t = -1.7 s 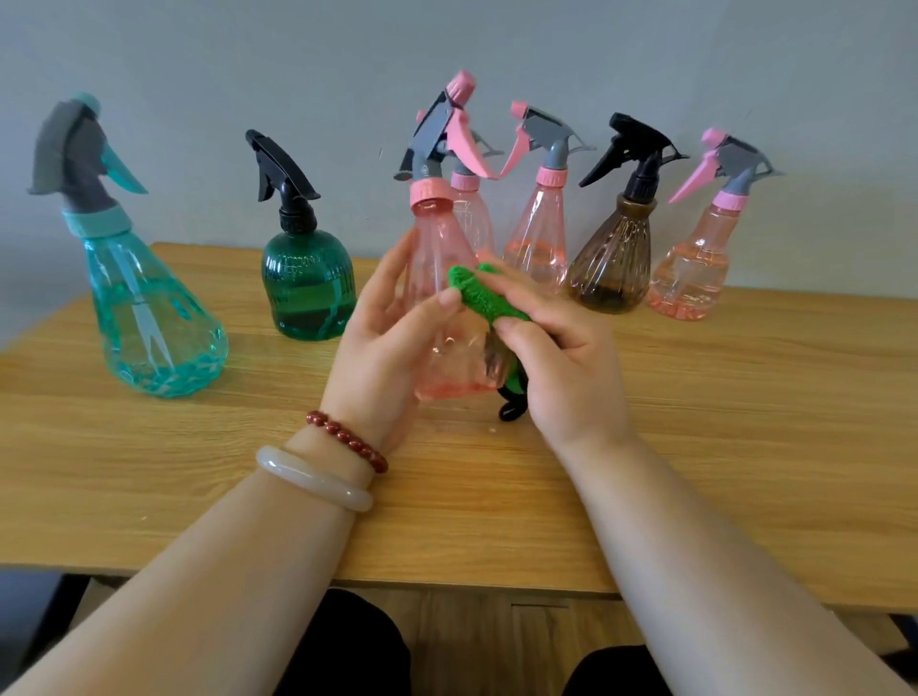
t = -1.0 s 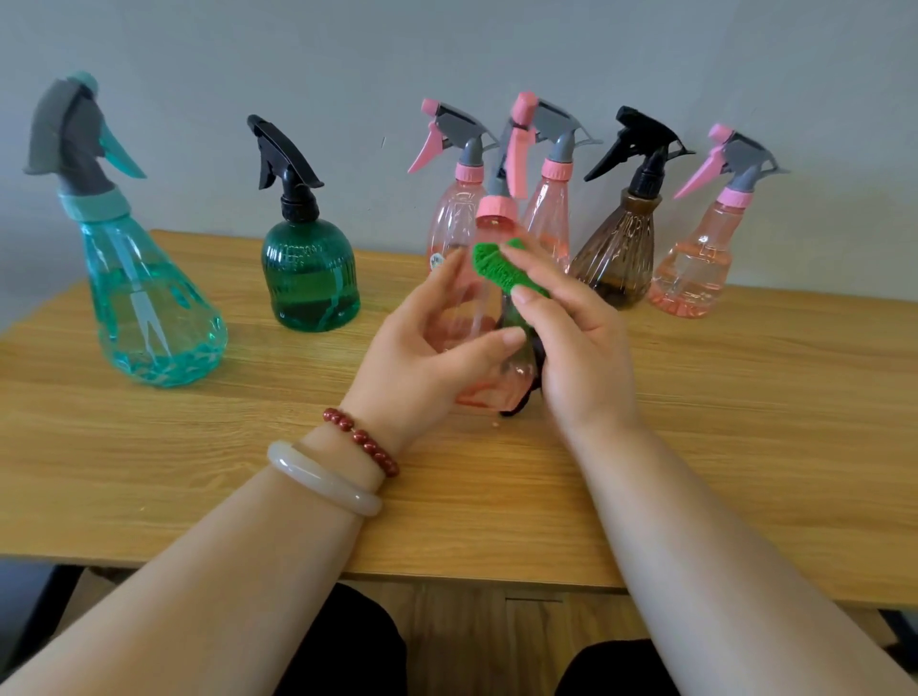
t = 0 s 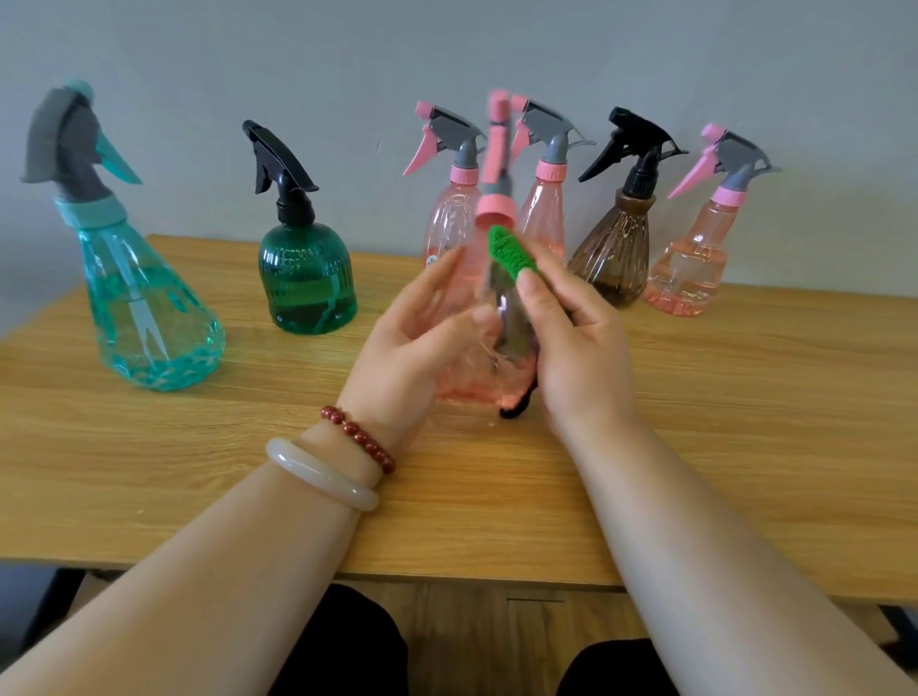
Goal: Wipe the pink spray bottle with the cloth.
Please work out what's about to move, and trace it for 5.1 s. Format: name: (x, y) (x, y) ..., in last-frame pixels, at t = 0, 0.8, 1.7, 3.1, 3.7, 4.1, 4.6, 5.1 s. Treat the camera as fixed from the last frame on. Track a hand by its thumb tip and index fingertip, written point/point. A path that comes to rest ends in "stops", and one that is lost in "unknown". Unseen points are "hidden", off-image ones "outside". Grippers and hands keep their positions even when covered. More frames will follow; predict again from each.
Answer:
pink spray bottle: (485, 287) (514, 296) (434, 253) (517, 303) (510, 298) (443, 243) (461, 273) (501, 292)
green and black cloth: (512, 265) (536, 257) (476, 296) (554, 254) (552, 251) (478, 296) (491, 288) (531, 257)
left hand: (493, 318)/(464, 257) (521, 371)/(496, 283) (447, 287)/(420, 241) (502, 330)/(491, 270) (491, 318)/(486, 269) (432, 275)/(422, 245) (404, 270)/(433, 262) (494, 319)/(475, 275)
right hand: (513, 277)/(512, 227) (539, 268)/(528, 218) (483, 307)/(470, 252) (553, 263)/(556, 211) (546, 263)/(547, 210) (474, 300)/(453, 252) (493, 293)/(492, 234) (528, 272)/(526, 213)

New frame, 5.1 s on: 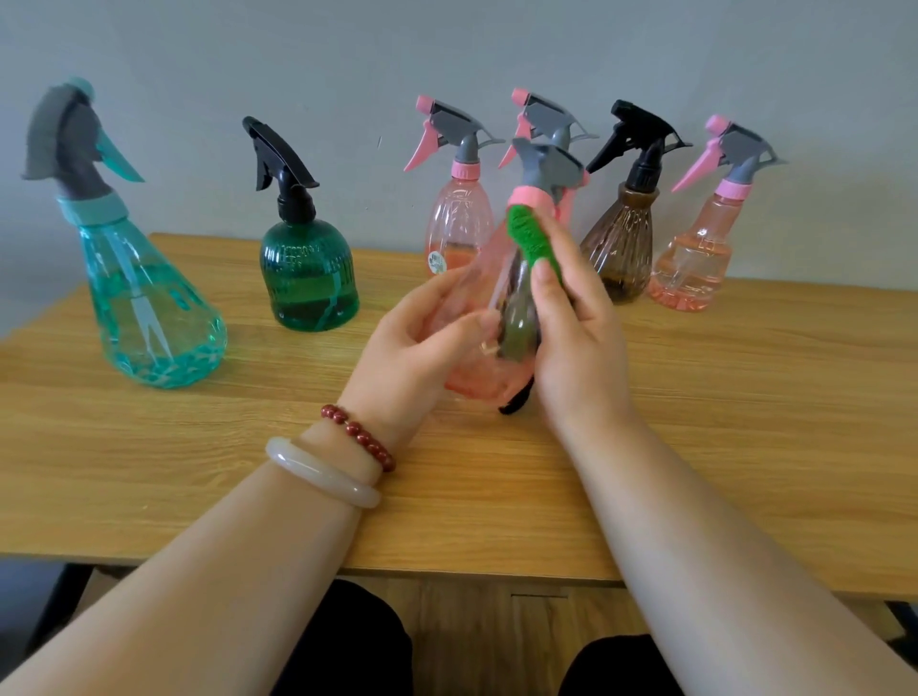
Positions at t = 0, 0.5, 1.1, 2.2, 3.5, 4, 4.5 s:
pink spray bottle: (502, 287) (509, 288) (488, 282) (471, 309) (474, 317) (486, 308) (486, 336)
green and black cloth: (532, 251) (550, 248) (529, 260) (528, 259) (501, 273) (553, 268) (523, 274)
left hand: (495, 314)/(476, 270) (488, 311)/(492, 272) (454, 280)/(491, 268) (531, 337)/(472, 247) (551, 345)/(499, 216) (575, 375)/(507, 226) (553, 380)/(490, 259)
right hand: (529, 267)/(527, 207) (540, 266)/(539, 202) (521, 273)/(517, 213) (541, 257)/(515, 218) (517, 257)/(483, 224) (559, 245)/(530, 203) (527, 270)/(506, 237)

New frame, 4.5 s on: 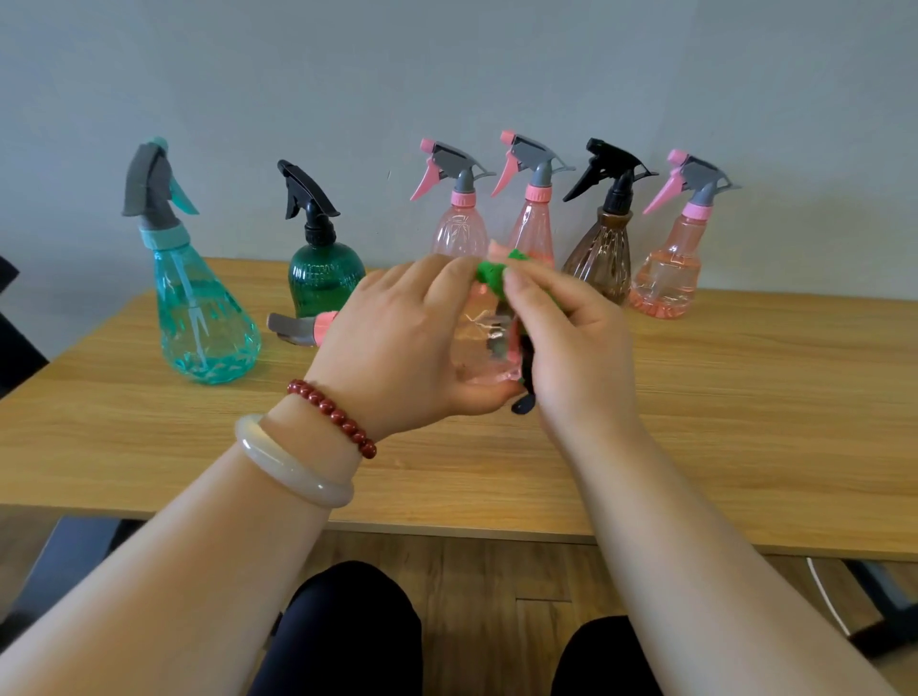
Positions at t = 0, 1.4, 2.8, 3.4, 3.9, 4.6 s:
pink spray bottle: (473, 333) (445, 248) (464, 294) (455, 294) (450, 293) (403, 258)
green and black cloth: (498, 283) (516, 241) (504, 250) (525, 296) (523, 348) (529, 327)
left hand: (525, 365)/(476, 273) (529, 287)/(470, 185) (525, 355)/(481, 225) (510, 368)/(485, 222) (504, 339)/(444, 213) (447, 269)/(396, 236)
right hand: (501, 280)/(483, 256) (553, 218)/(497, 171) (518, 252)/(484, 211) (446, 309)/(464, 246) (460, 295)/(501, 256) (474, 323)/(511, 281)

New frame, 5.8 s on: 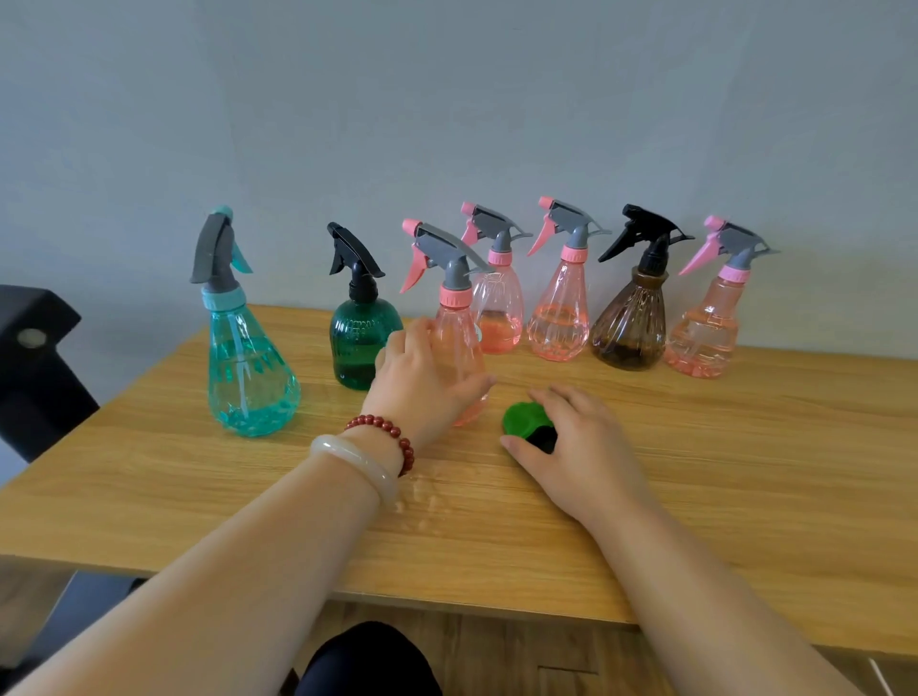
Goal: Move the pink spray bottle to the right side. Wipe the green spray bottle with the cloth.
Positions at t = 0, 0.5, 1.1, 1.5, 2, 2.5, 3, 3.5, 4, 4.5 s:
pink spray bottle: (455, 330) (453, 329) (448, 329) (451, 313) (422, 292) (426, 279) (421, 275) stops
green and black cloth: (528, 423) (505, 421) (505, 391) (505, 391) (505, 391) (505, 391) (505, 391) (505, 391) (490, 393) (475, 395)
dark green spray bottle: (363, 326) (363, 326) (368, 320) (361, 316) (340, 310) (340, 310) (338, 311) (337, 312) (357, 318) (410, 343)
left hand: (489, 376)/(429, 317) (480, 385)/(426, 317) (388, 355)/(384, 319) (361, 355)/(380, 302) (355, 358)/(359, 287) (365, 353)/(359, 289) (367, 352)/(361, 288) (366, 354)/(361, 290) (372, 345)/(351, 303) (438, 368)/(384, 305)
right hand: (500, 435)/(526, 384) (497, 429)/(505, 394) (447, 366)/(500, 305) (423, 358)/(476, 285) (410, 333)/(446, 267) (427, 341)/(413, 278) (429, 337)/(409, 273) (416, 335)/(403, 268) (435, 347)/(448, 280) (494, 403)/(491, 381)

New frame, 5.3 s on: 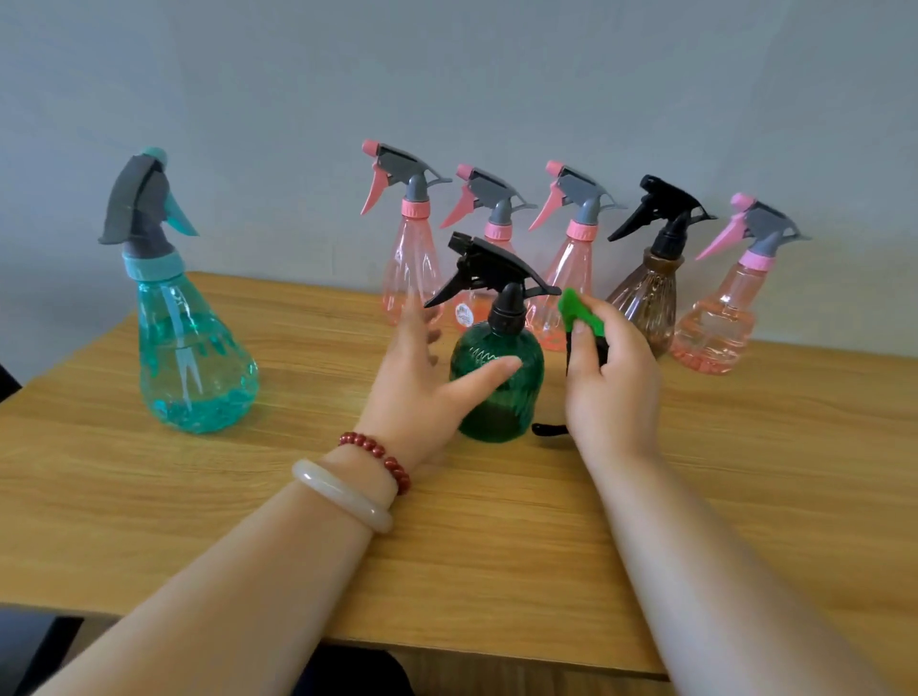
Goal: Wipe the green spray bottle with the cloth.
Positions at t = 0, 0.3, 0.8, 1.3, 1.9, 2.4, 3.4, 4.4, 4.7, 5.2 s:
green and black cloth: (581, 319) (568, 309) (480, 255) (464, 267) (516, 331) (495, 338) (533, 331) (486, 256) (476, 290) (482, 283)
dark green spray bottle: (499, 359) (498, 356) (488, 365) (484, 363) (479, 357) (465, 353) (476, 352) stops
left hand: (522, 368)/(432, 279) (520, 359)/(446, 248) (523, 371)/(459, 255) (523, 370)/(472, 258) (507, 364)/(441, 256) (497, 357)/(427, 252) (513, 378)/(417, 247) (520, 385)/(446, 259) (516, 387)/(449, 266) (512, 386)/(448, 265)
right hand: (580, 322)/(577, 294) (573, 314)/(573, 281) (482, 251)/(468, 213) (490, 242)/(475, 221) (529, 319)/(512, 291) (510, 331)/(492, 302) (541, 321)/(526, 300) (516, 258)/(477, 227) (522, 286)/(465, 275) (502, 283)/(457, 259)

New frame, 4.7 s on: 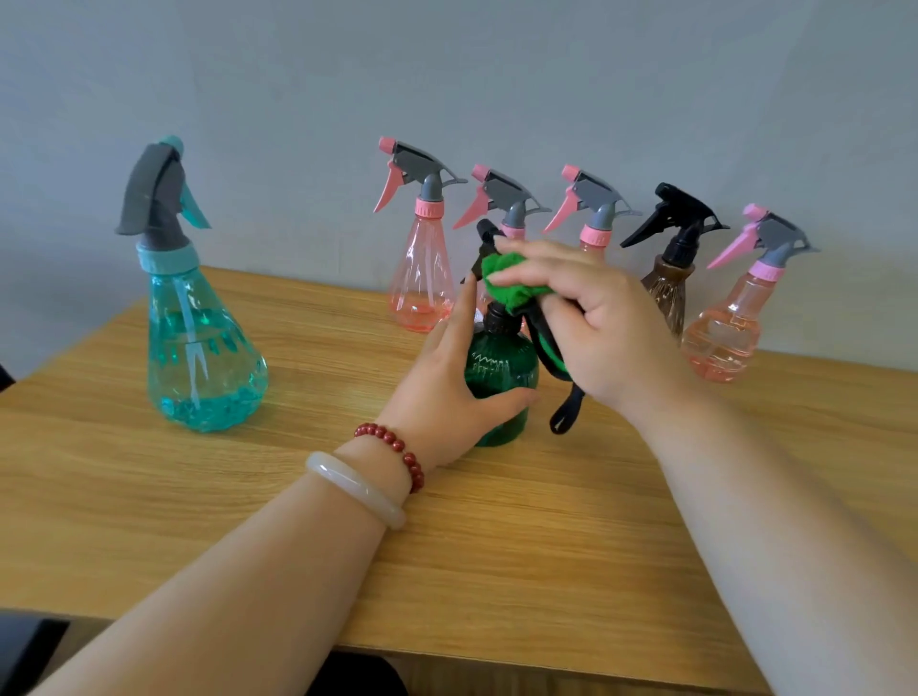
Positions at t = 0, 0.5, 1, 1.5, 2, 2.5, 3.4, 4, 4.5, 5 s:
green and black cloth: (519, 294) (517, 286) (512, 289) (538, 316) (576, 317) (506, 259) (503, 253) (579, 273) (557, 301) (552, 338)
left hand: (532, 392)/(467, 268) (528, 391)/(466, 267) (524, 389)/(463, 268) (529, 391)/(465, 262) (512, 399)/(453, 261) (522, 393)/(473, 283) (528, 387)/(482, 303) (509, 375)/(472, 295) (520, 375)/(459, 240) (523, 376)/(491, 264)
right hand: (544, 291)/(487, 277) (524, 287)/(481, 262) (499, 261)/(495, 213) (515, 282)/(498, 245) (570, 289)/(577, 244) (514, 255)/(491, 236) (517, 253)/(488, 237) (608, 235)/(575, 235) (561, 314)/(580, 256) (562, 333)/(546, 358)

